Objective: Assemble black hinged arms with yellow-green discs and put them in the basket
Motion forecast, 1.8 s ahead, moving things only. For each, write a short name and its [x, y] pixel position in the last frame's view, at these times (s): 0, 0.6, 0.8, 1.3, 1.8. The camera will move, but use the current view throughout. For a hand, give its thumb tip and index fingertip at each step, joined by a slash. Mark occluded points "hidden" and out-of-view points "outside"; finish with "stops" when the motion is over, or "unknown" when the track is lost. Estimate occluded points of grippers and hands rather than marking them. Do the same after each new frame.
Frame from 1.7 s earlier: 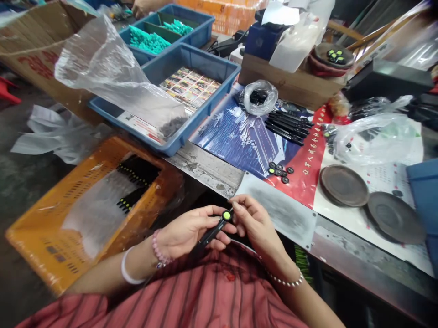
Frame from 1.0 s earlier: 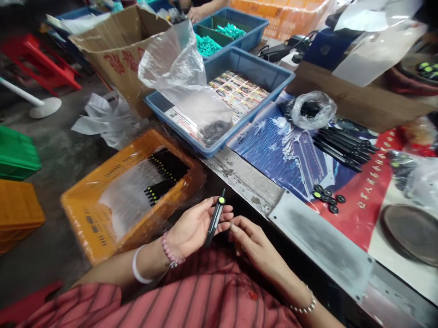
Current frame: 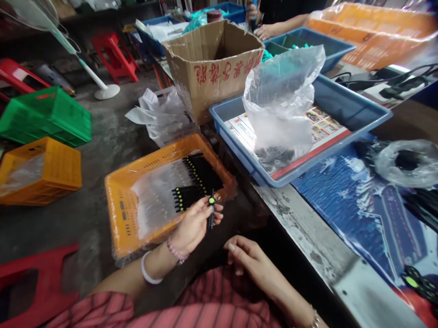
black hinged arm with yellow-green disc: [211, 211] [215, 219] [218, 234] [201, 205] [187, 184]
left hand: [216, 208]/[216, 200] [209, 209]/[207, 193] [216, 227]/[225, 220] [198, 206]/[203, 203] [188, 183]/[187, 182]
right hand: [227, 244]/[226, 255] [214, 236]/[218, 248] [214, 242]/[222, 253] [231, 230]/[233, 237] [243, 238]/[245, 246]

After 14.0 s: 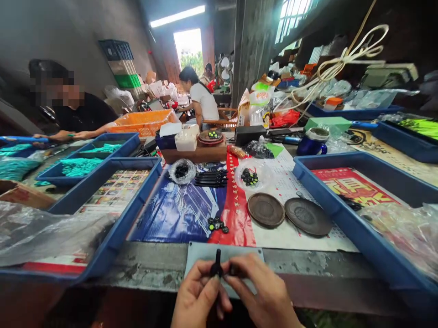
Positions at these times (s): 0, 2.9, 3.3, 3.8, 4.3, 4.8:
black hinged arm with yellow-green disc: [217, 270] [228, 283] [222, 281] [226, 288] [221, 286] [219, 289]
right hand: [230, 274]/[226, 270] [237, 262]/[258, 239] [229, 280]/[236, 254] [222, 290]/[225, 303] [224, 275]/[225, 313] [217, 288]/[220, 313]

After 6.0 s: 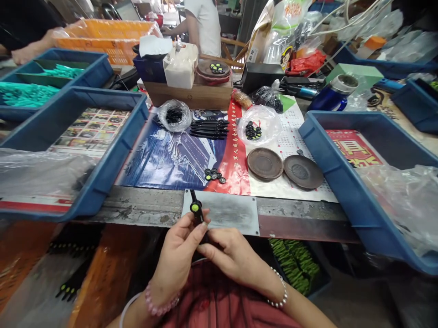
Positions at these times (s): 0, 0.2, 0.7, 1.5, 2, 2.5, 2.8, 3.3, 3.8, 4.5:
black hinged arm with yellow-green disc: [198, 219] [201, 221] [202, 229] [199, 241] [193, 228] [198, 230] [193, 233] [189, 235] [186, 242] [182, 252]
left hand: [205, 222]/[204, 211] [207, 228]/[207, 216] [206, 236]/[213, 225] [186, 256]/[208, 232] [196, 231]/[204, 222] [195, 241]/[205, 222] [194, 237]/[200, 219] [193, 241]/[197, 224] [189, 250]/[195, 239] [179, 264]/[191, 245]
right hand: [197, 247]/[210, 256] [198, 249]/[215, 258] [196, 257]/[216, 266] [206, 271]/[223, 277] [198, 241]/[208, 254] [191, 232]/[201, 237] [192, 234]/[202, 252] [189, 261]/[207, 269] [188, 273]/[212, 275] [180, 282]/[201, 293]

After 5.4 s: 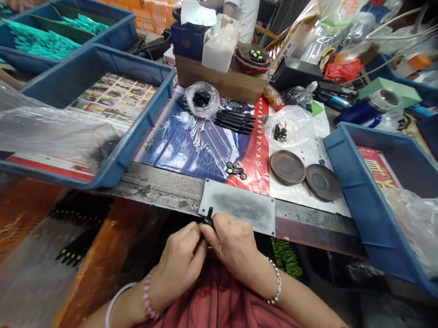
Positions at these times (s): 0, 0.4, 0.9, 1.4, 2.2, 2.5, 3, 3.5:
black hinged arm with yellow-green disc: [207, 223] [200, 221] [197, 238] [191, 244] [172, 232] [172, 231] [174, 232] [148, 282]
left hand: [204, 237]/[206, 247] [206, 227]/[209, 217] [200, 249]/[203, 249] [180, 281]/[201, 231] [172, 238]/[179, 221] [174, 235]/[177, 221] [177, 231]/[178, 222] [143, 287]/[155, 270]
right hand: [204, 225]/[214, 231] [198, 247]/[210, 258] [208, 265]/[229, 271] [203, 265]/[212, 279] [192, 230]/[182, 253] [184, 242]/[182, 251] [187, 233]/[179, 252] [148, 286]/[175, 284]

